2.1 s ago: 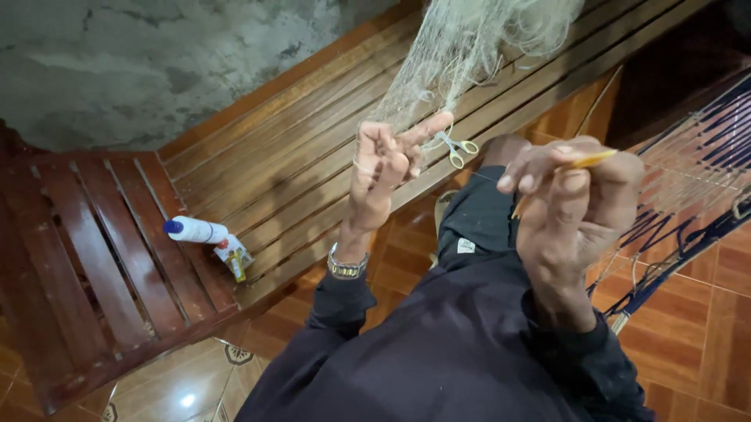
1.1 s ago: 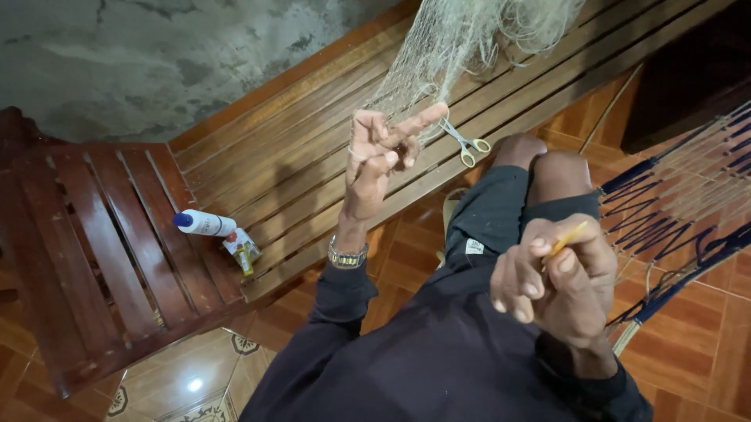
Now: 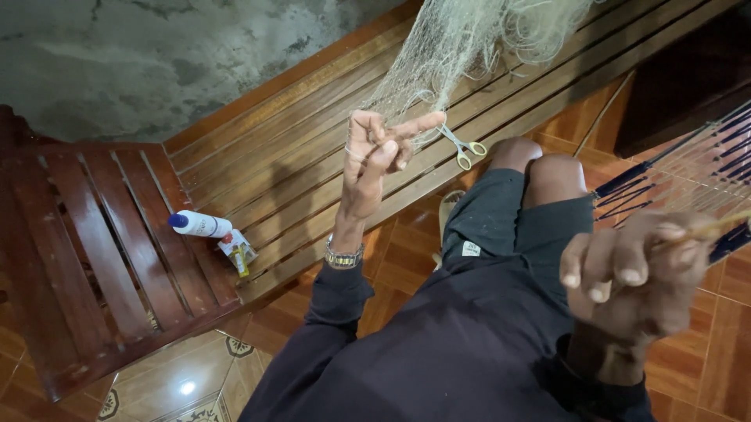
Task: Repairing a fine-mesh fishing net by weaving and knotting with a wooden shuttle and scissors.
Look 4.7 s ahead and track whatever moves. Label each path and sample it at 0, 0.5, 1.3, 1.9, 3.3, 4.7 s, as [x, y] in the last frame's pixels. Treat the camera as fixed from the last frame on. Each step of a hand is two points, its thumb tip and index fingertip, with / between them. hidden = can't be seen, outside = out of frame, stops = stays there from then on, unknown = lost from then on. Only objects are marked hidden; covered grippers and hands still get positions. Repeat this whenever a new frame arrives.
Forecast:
wooden netting shuttle: [698, 232] [666, 234] [614, 149] [577, 88] [411, 195] [452, 241]
white fine-mesh fishing net: [458, 45] [457, 46] [464, 35] [469, 32] [491, 48] [484, 45]
left hand: [393, 142]/[375, 147] [395, 141]/[376, 146] [413, 149]/[383, 146] [412, 159]/[387, 151] [412, 176]/[404, 167] [412, 144]/[400, 140]
right hand: [680, 253]/[668, 237] [649, 250]/[634, 247] [506, 159]/[491, 142] [464, 100]/[448, 109] [380, 240]/[375, 254] [445, 238]/[425, 219]

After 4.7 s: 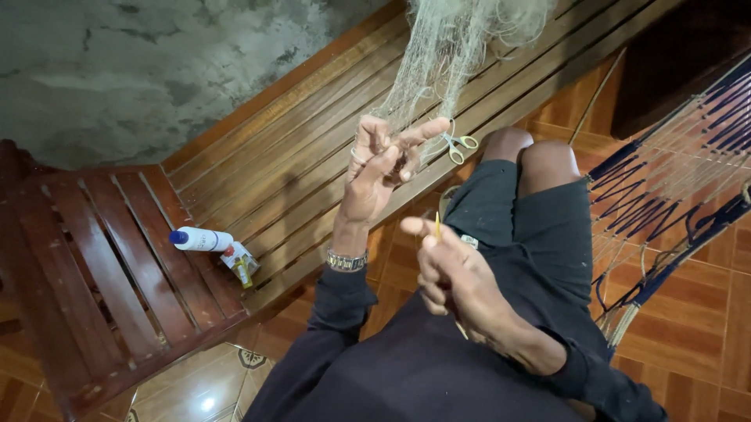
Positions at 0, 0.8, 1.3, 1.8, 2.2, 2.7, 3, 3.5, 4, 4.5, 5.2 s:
wooden netting shuttle: [441, 240] [429, 233] [435, 240] [450, 215] [457, 154] [440, 158] [440, 163] [420, 156] [405, 156] [550, 90] [560, 122]
white fine-mesh fishing net: [452, 45] [459, 46] [461, 43] [450, 52] [445, 53] [447, 58] [449, 61] [450, 66] [442, 72] [437, 76] [426, 76]
left hand: [392, 147]/[380, 145] [407, 163]/[387, 149] [412, 165]/[393, 145] [414, 165]/[386, 146] [410, 164]/[384, 143] [415, 165]/[390, 145] [421, 168]/[397, 148] [412, 155]/[404, 150] [399, 152]/[392, 149] [394, 147]/[381, 153] [389, 149]/[378, 155]
right hand: [433, 238]/[413, 220] [415, 237]/[408, 216] [445, 251]/[433, 231] [462, 231]/[457, 210] [484, 163]/[460, 151] [465, 158]/[450, 154] [446, 174]/[451, 149] [430, 158]/[426, 144] [404, 158]/[406, 150] [605, 84]/[599, 67] [526, 134]/[519, 124]

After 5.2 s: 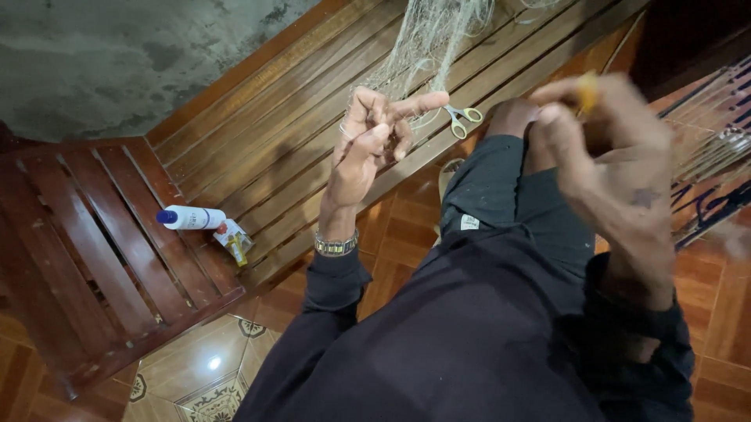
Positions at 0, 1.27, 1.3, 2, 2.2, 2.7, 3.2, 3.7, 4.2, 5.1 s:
wooden netting shuttle: [586, 96] [577, 80] [575, 80] [416, 208] [442, 172] [439, 146] [440, 139] [439, 132] [567, 112] [503, 166]
white fine-mesh fishing net: [432, 38] [440, 29] [441, 29] [441, 27] [442, 26] [457, 23] [462, 17] [481, 12] [469, 21] [451, 25]
left hand: [388, 124]/[375, 131] [391, 125]/[379, 129] [391, 126]/[379, 128] [389, 114]/[386, 124] [387, 116]/[382, 128] [391, 119]/[394, 121] [397, 118]/[403, 123] [422, 122]/[421, 128] [410, 141]/[396, 137] [391, 130]/[377, 131]
right hand: [545, 110]/[537, 97] [536, 77]/[498, 79] [535, 80]/[495, 78] [402, 218]/[391, 169] [454, 181]/[427, 149] [453, 158]/[439, 150] [450, 147]/[446, 131] [439, 137]/[438, 122] [627, 116]/[623, 99] [481, 181]/[465, 165]

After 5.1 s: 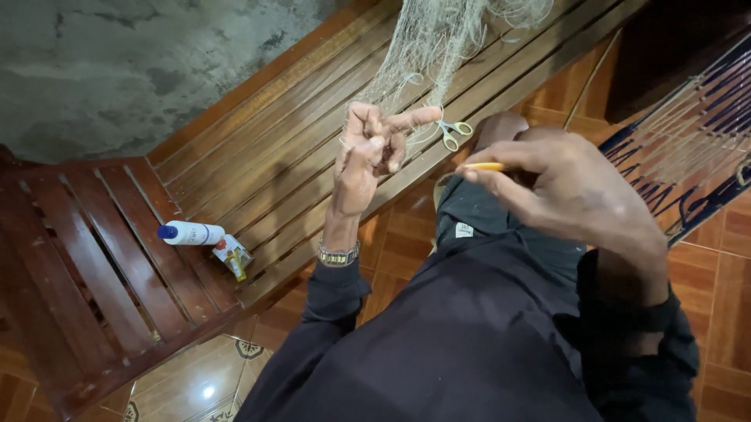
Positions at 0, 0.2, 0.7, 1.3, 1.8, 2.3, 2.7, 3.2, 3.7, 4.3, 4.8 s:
wooden netting shuttle: [490, 166] [511, 128] [518, 120] [482, 156] [477, 165] [482, 166] [489, 166] [489, 169] stops
white fine-mesh fishing net: [437, 41] [434, 42] [433, 40] [434, 44] [451, 47] [446, 53] [451, 55] [438, 55] [440, 53] [443, 54] [451, 54]
left hand: [385, 137]/[372, 139] [387, 140]/[371, 140] [381, 133]/[374, 125] [379, 129]/[371, 122] [399, 137]/[392, 134] [384, 129]/[380, 122] [388, 131]/[395, 128] [374, 123]/[382, 129] [378, 127]/[384, 128] [376, 125]/[385, 128] [382, 130]/[389, 142]
right hand: [470, 181]/[455, 167] [475, 147]/[463, 153] [487, 126]/[480, 133] [449, 152]/[442, 150] [441, 162]/[430, 147] [450, 156]/[445, 150] [463, 151]/[452, 148] [469, 148]/[459, 147] [470, 148]/[460, 147] [470, 151]/[459, 151] [463, 154]/[454, 153]

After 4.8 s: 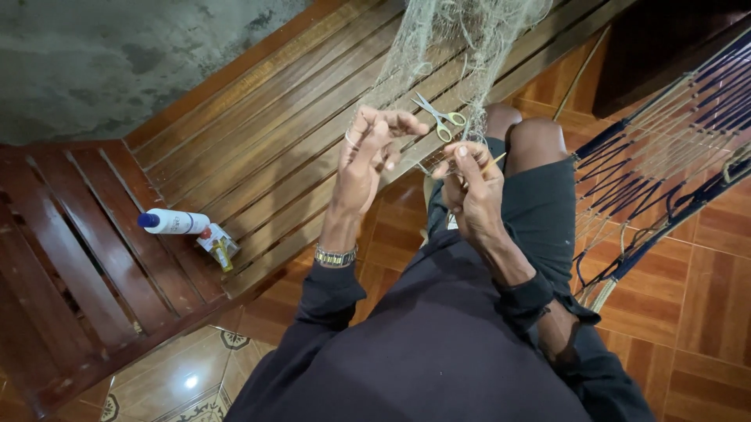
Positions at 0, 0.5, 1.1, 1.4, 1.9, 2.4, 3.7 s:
wooden netting shuttle: [487, 168] [481, 170] [485, 175] [485, 190] [498, 236] [481, 229] [473, 247]
white fine-mesh fishing net: [455, 45] [452, 47] [445, 48] [439, 48] [433, 49] [426, 47] [425, 45]
left hand: [382, 122]/[388, 135] [384, 126]/[387, 137] [375, 132]/[380, 129] [376, 139]/[381, 134] [399, 153]/[388, 136] [390, 147]/[372, 137] [411, 147]/[393, 140]
right hand: [462, 150]/[453, 148] [455, 154]/[445, 153] [460, 161]/[449, 155] [448, 178]/[438, 157] [448, 216]/[437, 206] [437, 208]/[425, 200] [426, 227]/[410, 221]

